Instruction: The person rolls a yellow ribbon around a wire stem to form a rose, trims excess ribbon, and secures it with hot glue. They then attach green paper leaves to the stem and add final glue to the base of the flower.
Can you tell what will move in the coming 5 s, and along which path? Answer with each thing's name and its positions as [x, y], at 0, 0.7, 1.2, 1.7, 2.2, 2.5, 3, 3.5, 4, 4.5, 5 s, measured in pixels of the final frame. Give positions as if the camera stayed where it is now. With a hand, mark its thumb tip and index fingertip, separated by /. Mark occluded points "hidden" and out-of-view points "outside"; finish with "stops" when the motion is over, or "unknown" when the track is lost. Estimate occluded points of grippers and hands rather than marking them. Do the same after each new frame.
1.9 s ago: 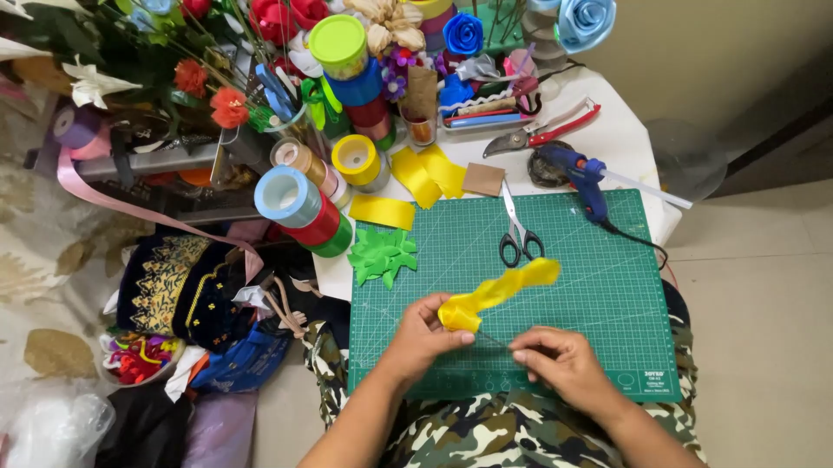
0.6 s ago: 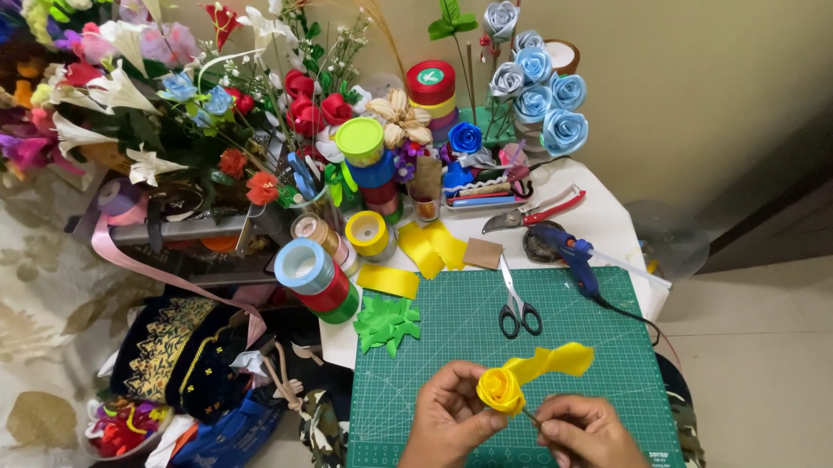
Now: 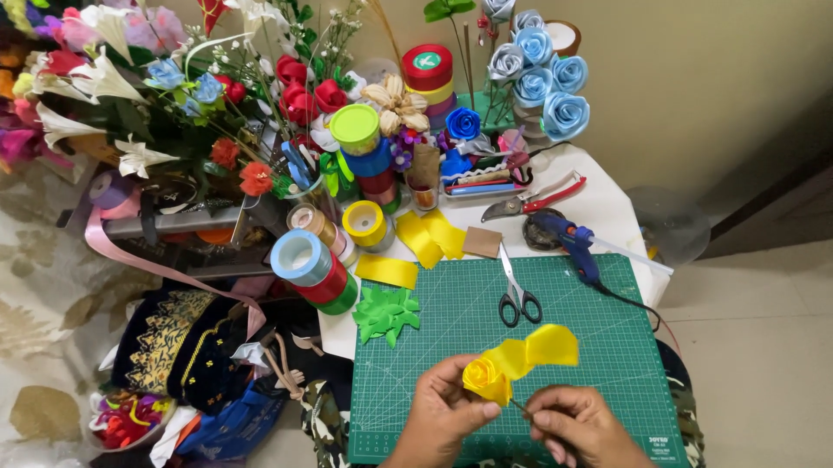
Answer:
yellow ribbon rose on wire stem: [488, 378] [438, 355] [438, 367] [447, 376] stops
blue hot glue gun: [573, 242] [571, 236] [598, 366] [550, 397] [549, 397] [556, 394] [566, 385] [576, 372] [567, 370] [570, 368] [570, 362]
left hand: [500, 405]/[493, 366] [437, 366]/[443, 346] [438, 375]/[447, 344] [443, 386]/[455, 352] stops
right hand: [534, 415]/[524, 414] [562, 247]/[575, 236] [591, 397]/[599, 371] [544, 427]/[543, 403] [541, 424]/[541, 404] [552, 424]/[557, 398] [560, 418]/[567, 381] [567, 400]/[561, 394] [562, 402]/[559, 391] [563, 398]/[558, 388] [565, 392]/[556, 381]

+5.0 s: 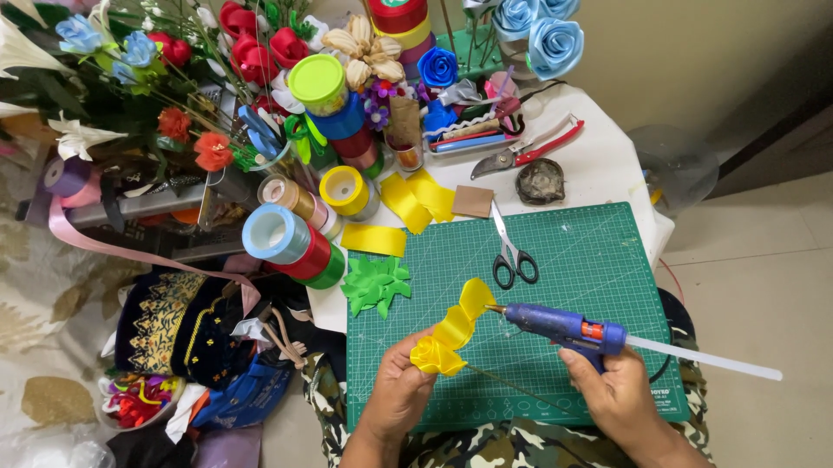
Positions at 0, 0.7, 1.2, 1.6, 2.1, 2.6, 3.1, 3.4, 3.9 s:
yellow ribbon rose on wire stem: [437, 354] [429, 349] [420, 333] [433, 323] [443, 332] [447, 348] [453, 342] [455, 336] [474, 332]
blue hot glue gun: [570, 328] [575, 281] [563, 190] stops
left hand: [434, 364]/[447, 329] [427, 358]/[440, 326] [421, 343]/[431, 312] [432, 335]/[440, 306] [407, 331]/[455, 313] [446, 313]/[464, 331] [449, 314]/[466, 329] [461, 342]/[470, 328] [476, 338]/[489, 310]
right hand: [566, 357]/[556, 345] [569, 306]/[567, 306] [550, 205]/[569, 190] [493, 388]/[499, 357] [522, 366]/[510, 349] [522, 371]/[510, 357] [526, 367]/[515, 353] [526, 360]/[515, 348] [507, 351]/[493, 325]

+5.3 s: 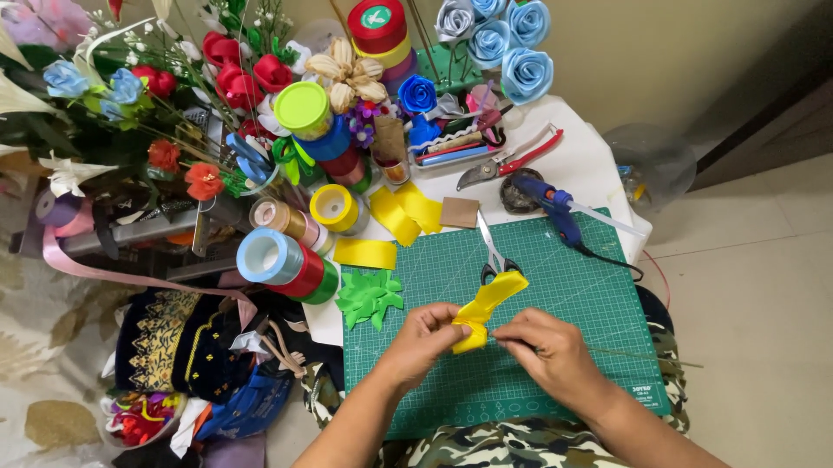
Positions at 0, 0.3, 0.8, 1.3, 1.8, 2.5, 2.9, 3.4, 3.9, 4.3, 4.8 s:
yellow ribbon rose on wire stem: [470, 333] [471, 325] [474, 326] [478, 322] stops
left hand: [470, 329]/[478, 318] [475, 342]/[479, 315] [481, 356]/[473, 327] [485, 350]/[472, 312] [483, 348]/[487, 310] [489, 345]/[488, 309] [489, 344]/[486, 313] [492, 349]/[491, 322] stops
right hand: [501, 346]/[493, 333] [502, 341]/[495, 330] [502, 346]/[497, 337] [507, 342]/[500, 335] [510, 339]/[503, 332] [509, 342]/[500, 334] [507, 343]/[499, 335] [511, 341]/[501, 333] [511, 338]/[502, 332] [510, 341]/[501, 335] [509, 343]/[504, 312]

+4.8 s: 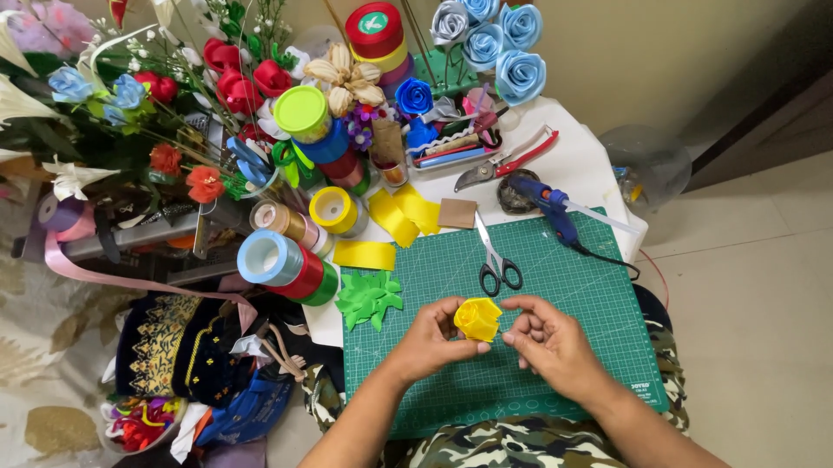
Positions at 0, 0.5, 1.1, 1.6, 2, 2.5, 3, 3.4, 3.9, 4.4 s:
yellow ribbon rose on wire stem: [478, 320] [476, 320] [474, 323] [469, 326] [462, 322] [451, 323] [430, 339] [435, 327] [436, 316] [438, 320]
black-handled scissors: [493, 259] [493, 259] [493, 259] [493, 259] [493, 259] [493, 259] [524, 279] [556, 358] [518, 366] [515, 360]
left hand: [488, 349]/[486, 319] [488, 346]/[487, 321] [484, 344]/[480, 294] [477, 350]/[474, 296] [467, 335]/[463, 306] [460, 333]/[449, 310] [438, 355]/[426, 310] [446, 347]/[430, 303] [443, 332]/[426, 294] [445, 336]/[430, 298]
right hand: [505, 338]/[500, 308] [504, 339]/[491, 316] [504, 344]/[489, 319] [499, 346]/[484, 320] [486, 348]/[476, 318] [489, 296]/[492, 285] [538, 302]/[551, 303] [568, 384]/[549, 387] [534, 402]/[546, 368] [534, 394]/[549, 366]

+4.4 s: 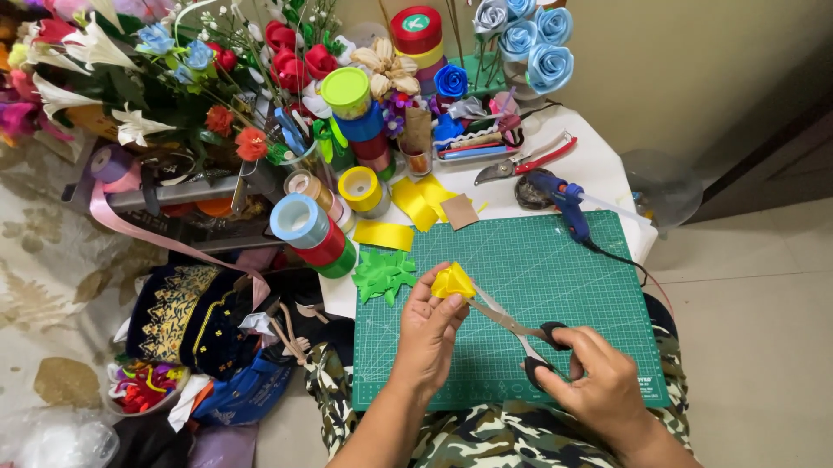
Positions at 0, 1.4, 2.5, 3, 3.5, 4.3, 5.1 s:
yellow ribbon rose on wire stem: [453, 283] [444, 284] [440, 300] [441, 300] [450, 303] [438, 302] [419, 289]
black-handled scissors: [522, 333] [540, 324] [525, 331] [503, 334] [499, 329] [532, 305] [530, 266]
left hand: [459, 296]/[447, 266] [449, 304]/[436, 264] [446, 307]/[426, 269] [446, 310]/[430, 273] [456, 313]/[441, 275] [442, 311]/[426, 274] [419, 290]/[403, 262]
right hand: [538, 367]/[554, 340] [540, 357]/[541, 333] [549, 348]/[563, 326] [508, 387]/[520, 354] [505, 385]/[518, 361] [542, 346]/[556, 324] [544, 294]/[545, 279]

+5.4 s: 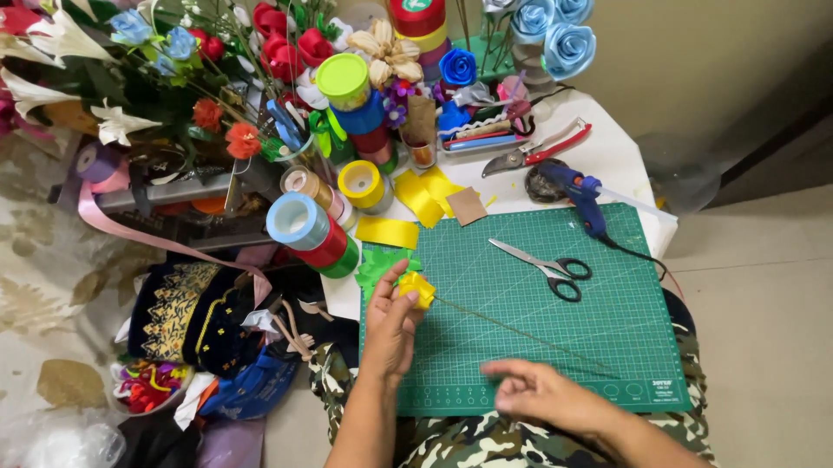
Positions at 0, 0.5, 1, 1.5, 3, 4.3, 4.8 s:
yellow ribbon rose on wire stem: [416, 290] [500, 297] [508, 286] [506, 286] [511, 284] [502, 295] [503, 293]
left hand: [415, 291]/[404, 262] [479, 308]/[460, 276] [524, 295]/[509, 272] [509, 303]/[496, 270] [506, 287]/[501, 278] [524, 290]/[512, 285] [521, 302]/[501, 261]
right hand: [496, 405]/[481, 371] [545, 296]/[532, 292] [525, 268]/[513, 266] [512, 282]/[509, 278] [514, 284]/[510, 272] [508, 289]/[501, 286] [509, 283]/[504, 282]

